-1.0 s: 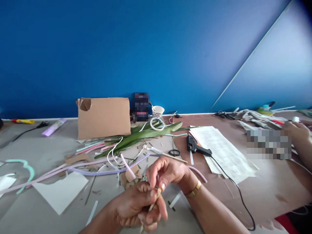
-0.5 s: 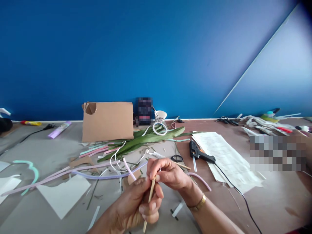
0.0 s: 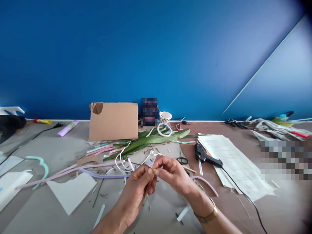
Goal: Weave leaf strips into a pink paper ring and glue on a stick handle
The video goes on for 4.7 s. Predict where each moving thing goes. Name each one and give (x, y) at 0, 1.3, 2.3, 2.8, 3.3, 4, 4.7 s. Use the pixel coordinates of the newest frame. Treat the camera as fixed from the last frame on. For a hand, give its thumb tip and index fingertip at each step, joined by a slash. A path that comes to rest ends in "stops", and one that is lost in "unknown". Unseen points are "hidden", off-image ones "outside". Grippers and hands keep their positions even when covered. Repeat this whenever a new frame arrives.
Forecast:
thin wooden stick: (150, 182) (157, 180) (148, 165) (149, 167) (151, 167) (159, 190) (164, 191)
small pale paper strip: hidden (165, 153) (151, 166) (152, 168) (156, 163) hidden hidden
left hand: (154, 168)/(152, 182) (161, 177)/(161, 183) (148, 168)/(149, 169) (149, 168)/(150, 171) (151, 167)/(151, 171) (161, 183)/(167, 189) (162, 180)/(163, 189)
right hand: (155, 170)/(155, 171) (163, 156)/(160, 152) (157, 164)/(154, 164) (152, 169)/(156, 169) (159, 166)/(160, 169) (166, 186)/(160, 175) (169, 175)/(167, 171)

